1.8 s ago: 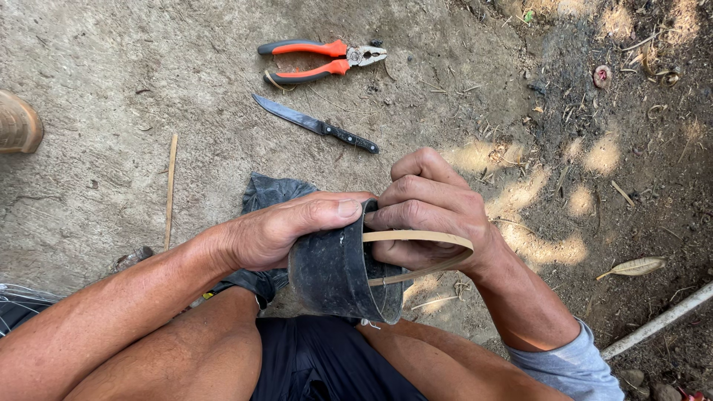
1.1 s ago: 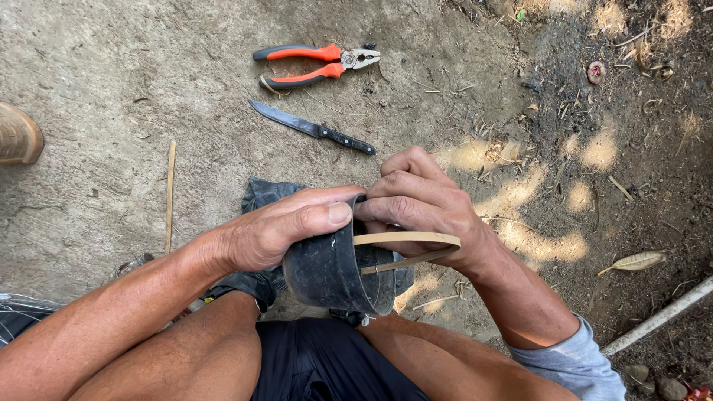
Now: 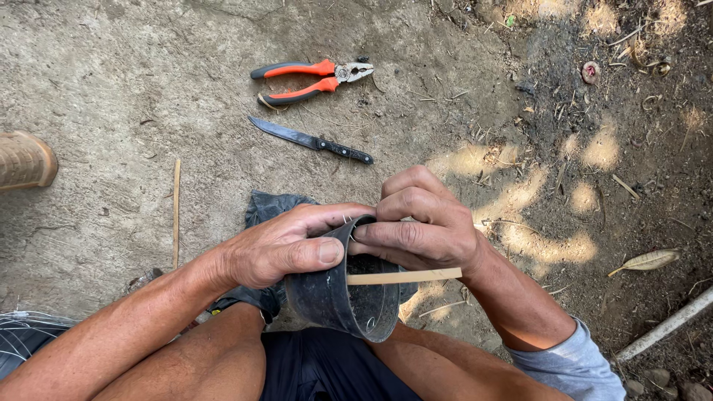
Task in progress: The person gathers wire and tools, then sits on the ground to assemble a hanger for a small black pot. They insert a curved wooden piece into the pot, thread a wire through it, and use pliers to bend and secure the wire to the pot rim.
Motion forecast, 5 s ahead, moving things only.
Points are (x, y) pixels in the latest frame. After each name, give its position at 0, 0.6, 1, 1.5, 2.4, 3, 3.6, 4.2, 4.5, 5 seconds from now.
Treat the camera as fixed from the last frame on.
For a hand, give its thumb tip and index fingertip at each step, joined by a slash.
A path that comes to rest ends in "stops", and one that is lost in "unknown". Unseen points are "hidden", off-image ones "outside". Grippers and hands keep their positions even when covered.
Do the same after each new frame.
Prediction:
small black pot with arched bamboo handle: (343, 281) (347, 266) (351, 256) (346, 252) (347, 252) (347, 257) (349, 259) (352, 169) (345, 157) (338, 157)
left hand: (341, 252)/(383, 221) (330, 245)/(369, 215) (340, 245)/(363, 210) (340, 231)/(361, 199) (342, 233)/(344, 200) (342, 235)/(338, 211) (340, 238)/(340, 218) (361, 175)/(359, 151) (347, 163)/(349, 142) (334, 158)/(336, 135)
right hand: (353, 250)/(360, 228) (369, 236)/(355, 220) (356, 247)/(354, 224) (350, 228)/(376, 211) (353, 229)/(356, 209) (353, 234)/(355, 215) (355, 237)/(357, 215) (345, 158)/(336, 126) (334, 134)/(332, 100) (332, 144)/(320, 119)

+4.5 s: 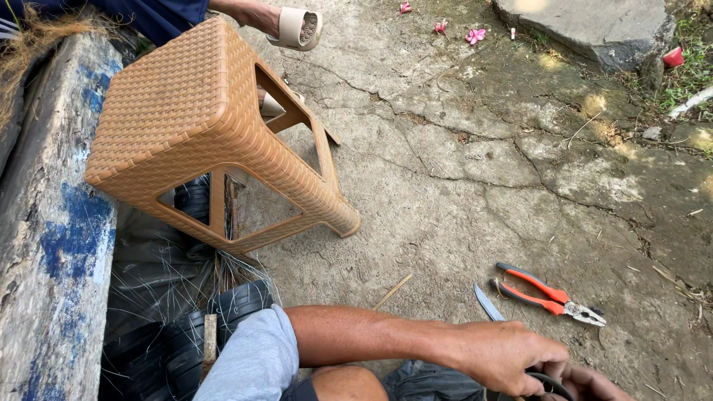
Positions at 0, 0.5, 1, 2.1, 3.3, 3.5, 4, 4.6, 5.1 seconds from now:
small black pot with arched bamboo handle: (538, 389) (529, 383) (514, 364) (500, 326) (394, 227) (400, 233) (397, 237) (412, 238) (443, 252)
straight bamboo strip: (390, 294) (390, 294) (390, 294) (390, 294) (390, 294) (390, 294) (390, 294) (446, 285) (519, 274)
left hand: (541, 397)/(553, 382) (531, 383)/(543, 368) (518, 359)/(522, 348) (494, 286)/(504, 291) (377, 209)/(388, 210) (385, 214)/(396, 217) (382, 217)/(392, 221) (394, 216)/(413, 218) (432, 231)/(444, 225)
right hand: (536, 363)/(550, 338) (526, 367)/(527, 341) (516, 356)/(516, 333) (516, 311)/(516, 301) (392, 347)/(395, 342) (454, 336)/(456, 334) (442, 320)/(442, 312) (475, 328)/(468, 321) (624, 353)/(603, 318)

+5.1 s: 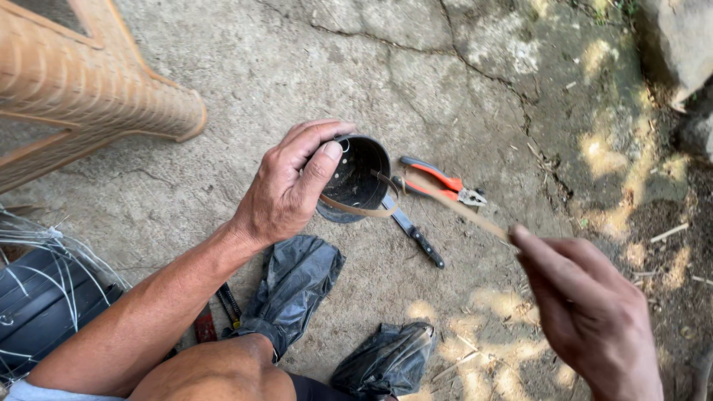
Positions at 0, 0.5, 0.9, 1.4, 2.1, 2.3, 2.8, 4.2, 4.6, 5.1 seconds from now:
small black pot with arched bamboo handle: (350, 177) (390, 230) (388, 272) (381, 301) (388, 305) (385, 306) (392, 288) (446, 209) (451, 213) (450, 227)
straight bamboo strip: (446, 202) (459, 223) (507, 254) (535, 286) (489, 243) (493, 246) (532, 230) (589, 266) (603, 309) (584, 360)
left hand: (334, 149)/(346, 129) (389, 206)/(396, 187) (380, 254)/(406, 245) (389, 278)/(400, 271) (399, 282)/(408, 271) (395, 283)/(398, 273) (403, 245)/(407, 243) (434, 264)/(452, 246) (447, 255)/(453, 233) (453, 270)/(476, 222)
right hand: (528, 270)/(518, 240) (511, 280)/(484, 230) (524, 269)/(506, 249) (475, 283)/(459, 268) (413, 298)/(419, 267) (408, 281)/(411, 267) (415, 268)/(419, 265) (470, 222)/(473, 226) (475, 223)/(480, 234) (478, 242)/(484, 249)

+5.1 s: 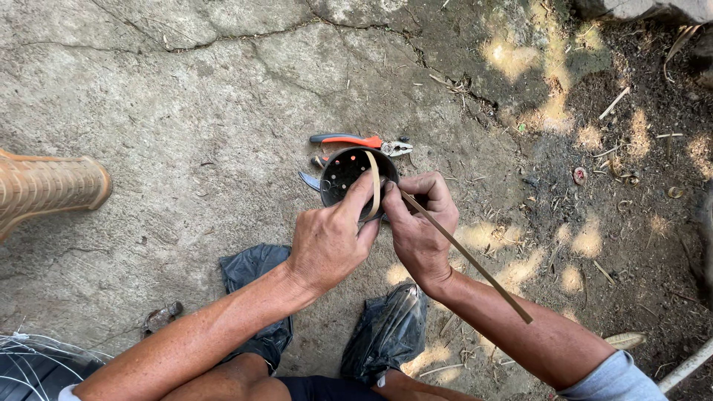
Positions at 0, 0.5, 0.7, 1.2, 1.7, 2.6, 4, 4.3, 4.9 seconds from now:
small black pot with arched bamboo handle: (358, 184) (350, 182) (343, 179) (335, 182) stops
straight bamboo strip: (462, 252) (427, 236) (385, 201) (350, 242) (367, 240) (408, 276) (406, 284) (405, 281) (348, 220)
left hand: (378, 222)/(373, 169) (370, 221)/(368, 166) (363, 218)/(364, 164) (355, 224)/(360, 176) (354, 220)/(356, 178) (348, 221)/(359, 178) (348, 230)/(366, 182) (345, 230)/(367, 182) (349, 224)/(368, 183)
right hand: (390, 187)/(399, 191) (381, 193)/(393, 180) (376, 199)/(382, 166) (382, 189)/(374, 173) (381, 184)/(373, 176) (381, 181)/(382, 180) (383, 188)/(384, 182) (383, 186)/(383, 180) (393, 199)/(375, 165)

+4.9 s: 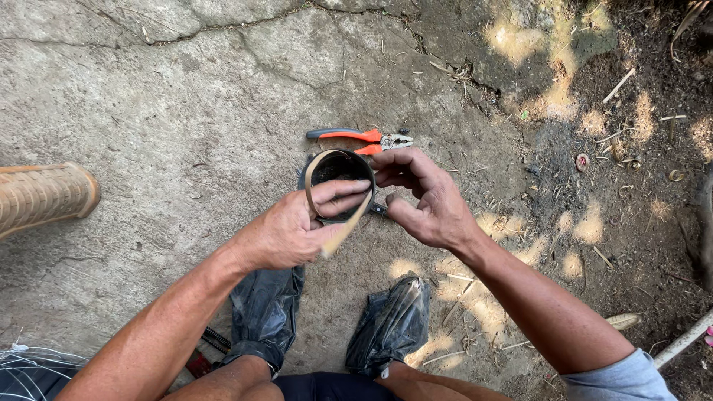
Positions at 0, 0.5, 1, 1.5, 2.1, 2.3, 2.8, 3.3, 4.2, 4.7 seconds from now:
small black pot with arched bamboo handle: (338, 186) (341, 225) (342, 212) (347, 169) (343, 178) (344, 177) (346, 178) (348, 182) (339, 181) (340, 179)
straight bamboo strip: (351, 224) (345, 206) (337, 169) (306, 198) (270, 220) (264, 213) (314, 187) (380, 129) (334, 97) (328, 116)
left hand: (352, 229)/(370, 185) (330, 263)/(352, 225) (342, 237)/(342, 173) (348, 215)/(347, 165) (346, 221)/(345, 174) (343, 219)/(341, 173) (344, 222)/(343, 174) (348, 222)/(347, 174) (349, 210)/(341, 167) (351, 215)/(350, 194)
right hand: (396, 200)/(377, 165) (374, 251)/(370, 227) (367, 241)/(369, 218) (362, 216)/(368, 190) (360, 224)/(363, 196) (358, 230)/(360, 187) (348, 217)/(346, 206) (364, 203)/(365, 198) (361, 219)/(362, 203) (358, 227)/(361, 202)

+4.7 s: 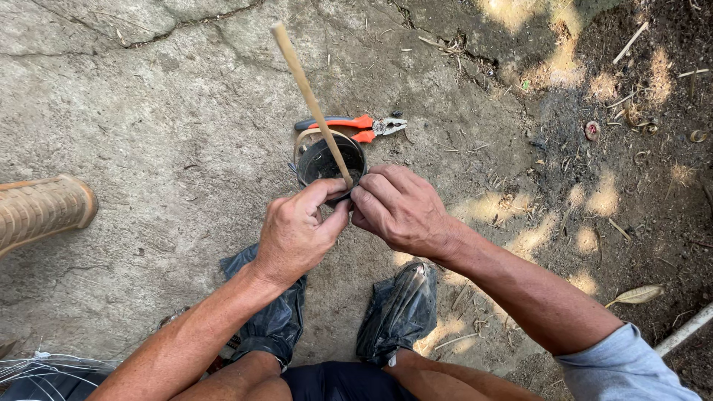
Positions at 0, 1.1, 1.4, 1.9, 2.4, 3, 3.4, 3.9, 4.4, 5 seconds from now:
small black pot with arched bamboo handle: (332, 169) (328, 176) (328, 174) (328, 173) (329, 175) (331, 175) (336, 170) (333, 156) (337, 170) (345, 182)
straight bamboo strip: (313, 105) (341, 96) (321, 101) (295, 88) (326, 95) (309, 93) (332, 78) (334, 58) (363, 82) (383, 99)
left hand: (346, 206)/(344, 184) (351, 210)/(353, 189) (352, 207)/(352, 182) (345, 202)/(347, 186) (347, 210)/(348, 191) (348, 208)/(350, 194) (345, 202)/(350, 187) (344, 194)/(349, 177) (348, 209)/(353, 189) (353, 220)/(358, 203)
right hand: (355, 218)/(355, 192) (357, 223)/(362, 195) (356, 218)/(363, 195) (357, 207)/(351, 186) (355, 222)/(354, 193) (356, 221)/(359, 190) (358, 212)/(359, 187) (365, 201)/(358, 179) (376, 219)/(359, 200) (376, 234)/(364, 215)

